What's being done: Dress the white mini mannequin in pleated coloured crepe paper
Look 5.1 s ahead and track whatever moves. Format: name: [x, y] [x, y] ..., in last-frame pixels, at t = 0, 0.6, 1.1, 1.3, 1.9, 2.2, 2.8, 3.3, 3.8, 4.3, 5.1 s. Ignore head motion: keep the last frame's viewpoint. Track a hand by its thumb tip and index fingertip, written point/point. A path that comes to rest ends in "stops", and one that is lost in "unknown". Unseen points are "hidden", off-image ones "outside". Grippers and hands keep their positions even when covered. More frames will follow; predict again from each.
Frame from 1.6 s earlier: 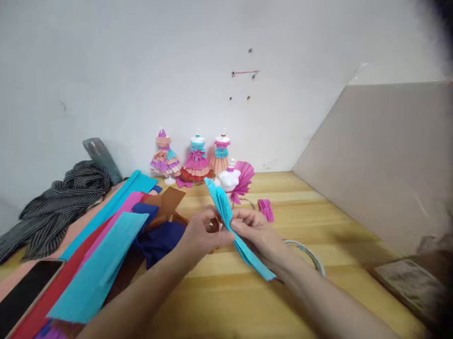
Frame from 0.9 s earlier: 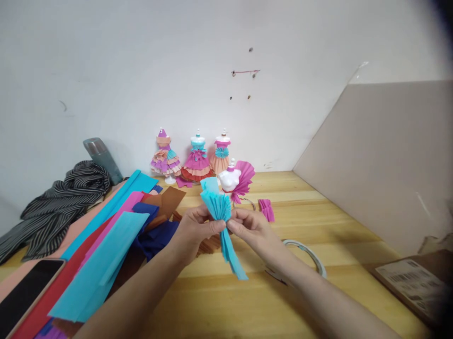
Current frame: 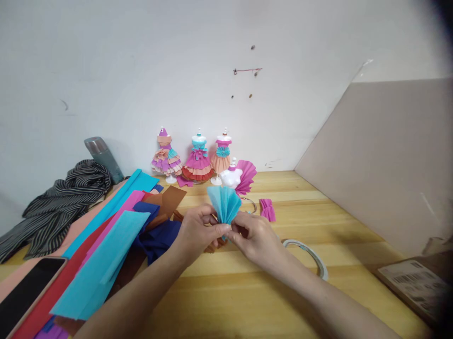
pleated turquoise crepe paper: [224, 208] [213, 202] [213, 200] [220, 201] [220, 233] [218, 245] [214, 279] [205, 281] [205, 278] stops
left hand: [234, 228]/[229, 222] [227, 216]/[219, 222] [227, 215]/[220, 220] [231, 222]/[223, 230] [207, 254]/[203, 260] [200, 259]/[195, 263] [196, 281]/[198, 282] [192, 284]/[193, 284] [197, 281]/[197, 279] [202, 275]/[195, 283] [200, 277]/[196, 282]
right hand: [226, 228]/[237, 238] [225, 222]/[228, 230] [225, 222]/[229, 234] [224, 227]/[231, 242] [243, 252]/[229, 241] [233, 259]/[220, 229] [232, 297]/[221, 278] [221, 280]/[215, 286] [218, 279]/[212, 281] [218, 276]/[214, 281] [223, 275]/[217, 284]

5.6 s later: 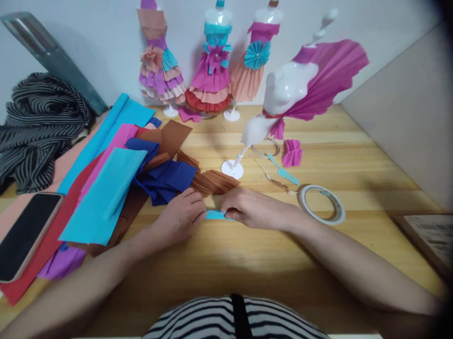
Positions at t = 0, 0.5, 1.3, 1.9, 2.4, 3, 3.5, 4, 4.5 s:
pleated turquoise crepe paper: [215, 215] [215, 214] [219, 213] [221, 213] [219, 213] [222, 212] [217, 212] [221, 212] [224, 212]
left hand: [207, 210]/[201, 220] [205, 210]/[201, 219] [200, 211]/[204, 218] [194, 216]/[201, 221] [194, 215]/[201, 221] [194, 213]/[201, 220] [191, 215]/[201, 220] [194, 215]/[202, 220] [197, 217]/[201, 223]
right hand: [229, 213]/[229, 222] [227, 212]/[225, 215] [237, 213]/[238, 223] [254, 219]/[243, 222] [243, 213]/[241, 218] [252, 209]/[241, 209] [240, 222]/[228, 215] [250, 222]/[242, 220] [254, 221]/[246, 221]

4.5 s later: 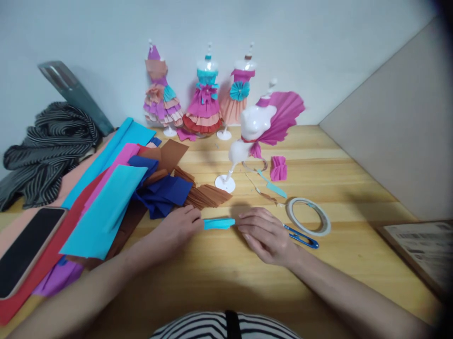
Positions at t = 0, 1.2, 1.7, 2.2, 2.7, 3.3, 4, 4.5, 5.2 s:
pleated turquoise crepe paper: [218, 224] [213, 123] [223, 138] [216, 139] [219, 114] [231, 115] [227, 118] [232, 120] [225, 127]
left hand: [192, 229]/[196, 235] [216, 128]/[205, 138] [220, 134]/[223, 128] [216, 131]/[215, 131] [219, 108]/[220, 108] [221, 122]/[224, 112] [227, 140]/[232, 138] [231, 145]/[226, 118] [223, 140]/[225, 127]
right hand: [244, 232]/[236, 231] [213, 158]/[219, 171] [228, 155]/[233, 174] [255, 167]/[274, 178] [250, 85]/[235, 82] [243, 89]/[240, 98] [236, 94]/[233, 98] [239, 89]/[234, 96] [252, 146]/[255, 144]

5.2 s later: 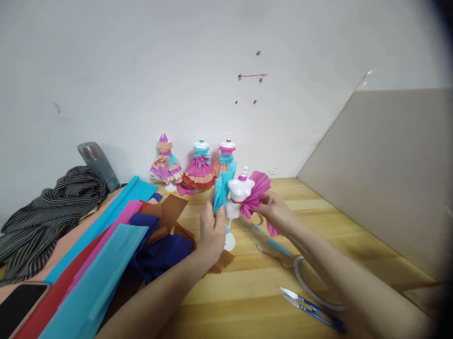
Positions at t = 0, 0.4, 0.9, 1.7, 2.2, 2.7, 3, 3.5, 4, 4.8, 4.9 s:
pleated turquoise crepe paper: [222, 192] [221, 189] [223, 191] [229, 197] [228, 194] [226, 193] [224, 191] [227, 192] [229, 197] stops
white mini mannequin with magenta paper fan: [240, 191] [239, 191] [240, 191] [239, 190] [239, 188] [236, 187] [231, 185] stops
left hand: [221, 204]/[221, 192] [220, 204]/[222, 192] [222, 206]/[221, 192] [229, 211]/[224, 188] [230, 206]/[227, 192] [227, 204]/[229, 195] [226, 204]/[222, 188] [230, 206]/[224, 190] [228, 211]/[225, 188] [228, 207]/[229, 191] [229, 207]/[228, 191]
right hand: [246, 208]/[247, 206] [242, 214]/[234, 200] [247, 213]/[235, 206] [241, 210]/[236, 216] [240, 206]/[235, 213] [233, 205]/[232, 212] [231, 203]/[231, 213] [228, 206]/[231, 212] [231, 204]/[231, 210] [233, 207]/[227, 206] [232, 209]/[227, 208]

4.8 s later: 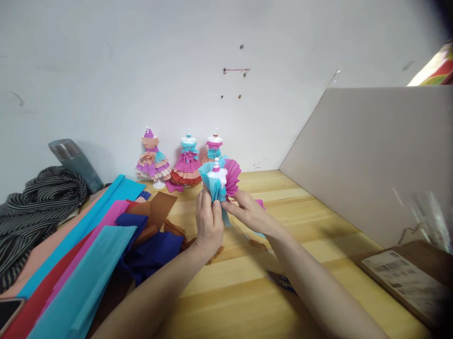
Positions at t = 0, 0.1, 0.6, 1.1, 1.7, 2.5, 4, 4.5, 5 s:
right hand: [220, 201]/[215, 200] [220, 202]/[215, 202] [225, 196]/[226, 206] [225, 190]/[230, 204] [224, 195]/[224, 202] [219, 196]/[221, 186] [216, 195]/[217, 190] [217, 196]/[213, 196] [217, 198]/[217, 199]

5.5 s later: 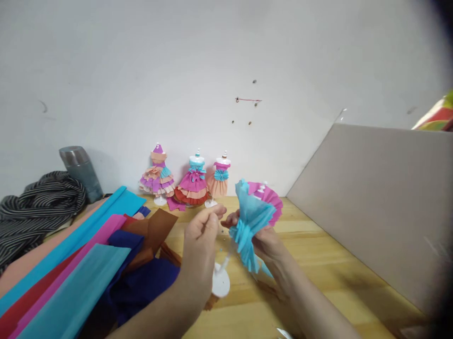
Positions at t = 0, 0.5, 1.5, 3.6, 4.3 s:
pleated turquoise crepe paper: [242, 223] [264, 237] [255, 232] [253, 226] [236, 216]
white mini mannequin with magenta paper fan: [249, 209] [269, 215] [263, 212] [260, 220] [242, 202]
left hand: [217, 214]/[224, 209] [244, 227]/[246, 237] [235, 237]/[241, 245] [230, 233]/[234, 249] [228, 224]/[229, 226]

